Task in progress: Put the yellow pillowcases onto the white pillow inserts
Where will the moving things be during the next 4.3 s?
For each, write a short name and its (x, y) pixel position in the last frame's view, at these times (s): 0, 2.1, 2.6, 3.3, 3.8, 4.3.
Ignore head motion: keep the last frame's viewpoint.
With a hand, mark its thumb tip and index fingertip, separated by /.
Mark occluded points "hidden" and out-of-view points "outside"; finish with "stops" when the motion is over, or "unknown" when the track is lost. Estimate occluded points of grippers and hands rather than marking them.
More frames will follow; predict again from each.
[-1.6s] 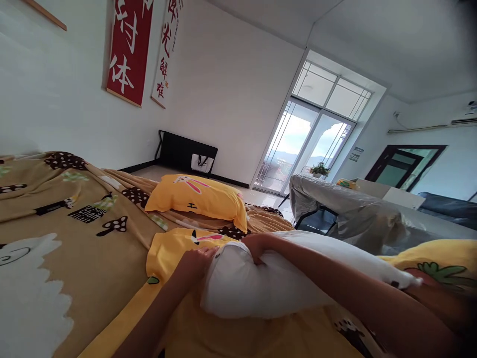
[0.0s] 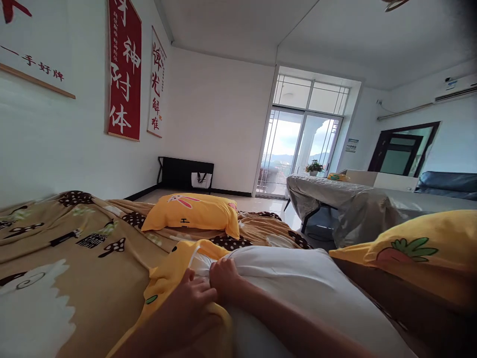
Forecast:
white pillow insert: (306, 298) (286, 344) (309, 349) (287, 294) (285, 285) (286, 273)
yellow rabbit pillowcase: (175, 293) (175, 299) (170, 302) (191, 248) (186, 245) (195, 252)
left hand: (216, 316)/(212, 313) (234, 277)/(229, 286) (240, 248)/(239, 249) (210, 247)/(214, 244) (201, 278)/(196, 284) (223, 303)/(225, 301)
right hand: (207, 286)/(209, 275) (260, 268)/(254, 248) (257, 271)/(256, 272) (253, 240)/(254, 237) (232, 287)/(224, 269) (238, 261)/(228, 248)

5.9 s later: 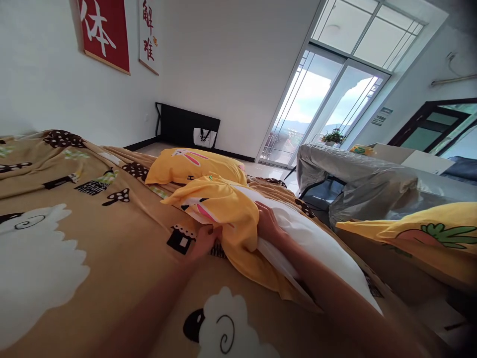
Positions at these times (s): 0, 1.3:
white pillow insert: (309, 244) (309, 253)
yellow rabbit pillowcase: (224, 219) (218, 238)
left hand: (224, 226)/(222, 237) (186, 215)/(182, 216)
right hand: (249, 216)/(251, 222) (269, 268)/(267, 264)

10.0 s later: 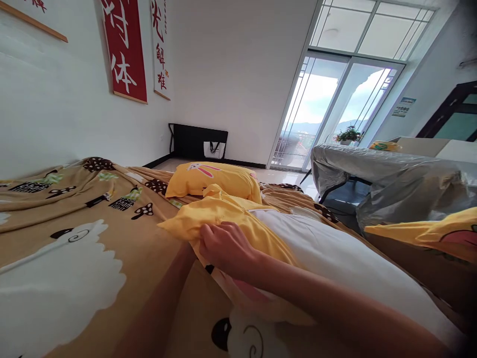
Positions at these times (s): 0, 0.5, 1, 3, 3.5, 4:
white pillow insert: (328, 261) (328, 261) (328, 260) (315, 288) stops
yellow rabbit pillowcase: (235, 244) (235, 251) (232, 244) (220, 241) (229, 239) (234, 240)
right hand: (206, 239)/(207, 244) (205, 234)/(209, 238) (221, 242)/(223, 243) (241, 231)/(251, 236) (250, 220)/(246, 219) (260, 216)/(258, 202)

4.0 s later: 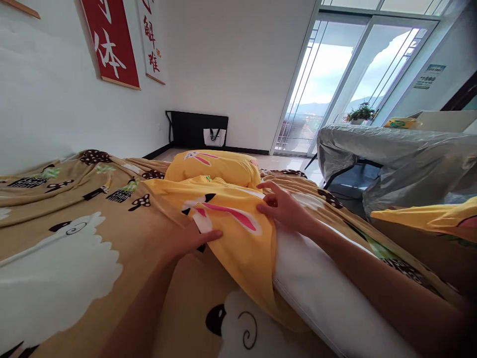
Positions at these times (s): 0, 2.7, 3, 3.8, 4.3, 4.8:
white pillow insert: (313, 278) (304, 262) (301, 258) (294, 274) (293, 261) (305, 221)
yellow rabbit pillowcase: (227, 231) (201, 242) (196, 247) (202, 250) (194, 227) (206, 183)
right hand: (254, 206)/(254, 190) (246, 256)/(241, 241) (230, 293)/(219, 271) (275, 208)/(277, 209) (288, 189)/(300, 196) (296, 196)/(298, 191)

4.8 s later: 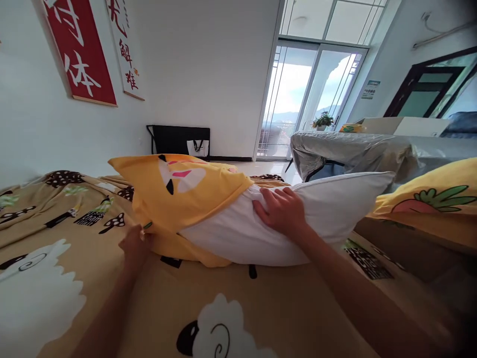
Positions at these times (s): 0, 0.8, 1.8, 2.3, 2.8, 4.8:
white pillow insert: (265, 224) (299, 221) (304, 226) (285, 222) (276, 223) (282, 245)
yellow rabbit pillowcase: (179, 197) (184, 194) (184, 197) (183, 199) (177, 203) (186, 222)
left hand: (148, 232)/(148, 228) (244, 190)/(249, 187) unknown
right hand: (254, 202)/(259, 197) (264, 223)/(259, 206) (265, 224)/(263, 229) (268, 216)/(263, 205) (210, 167)/(206, 157) (214, 150)/(221, 162)

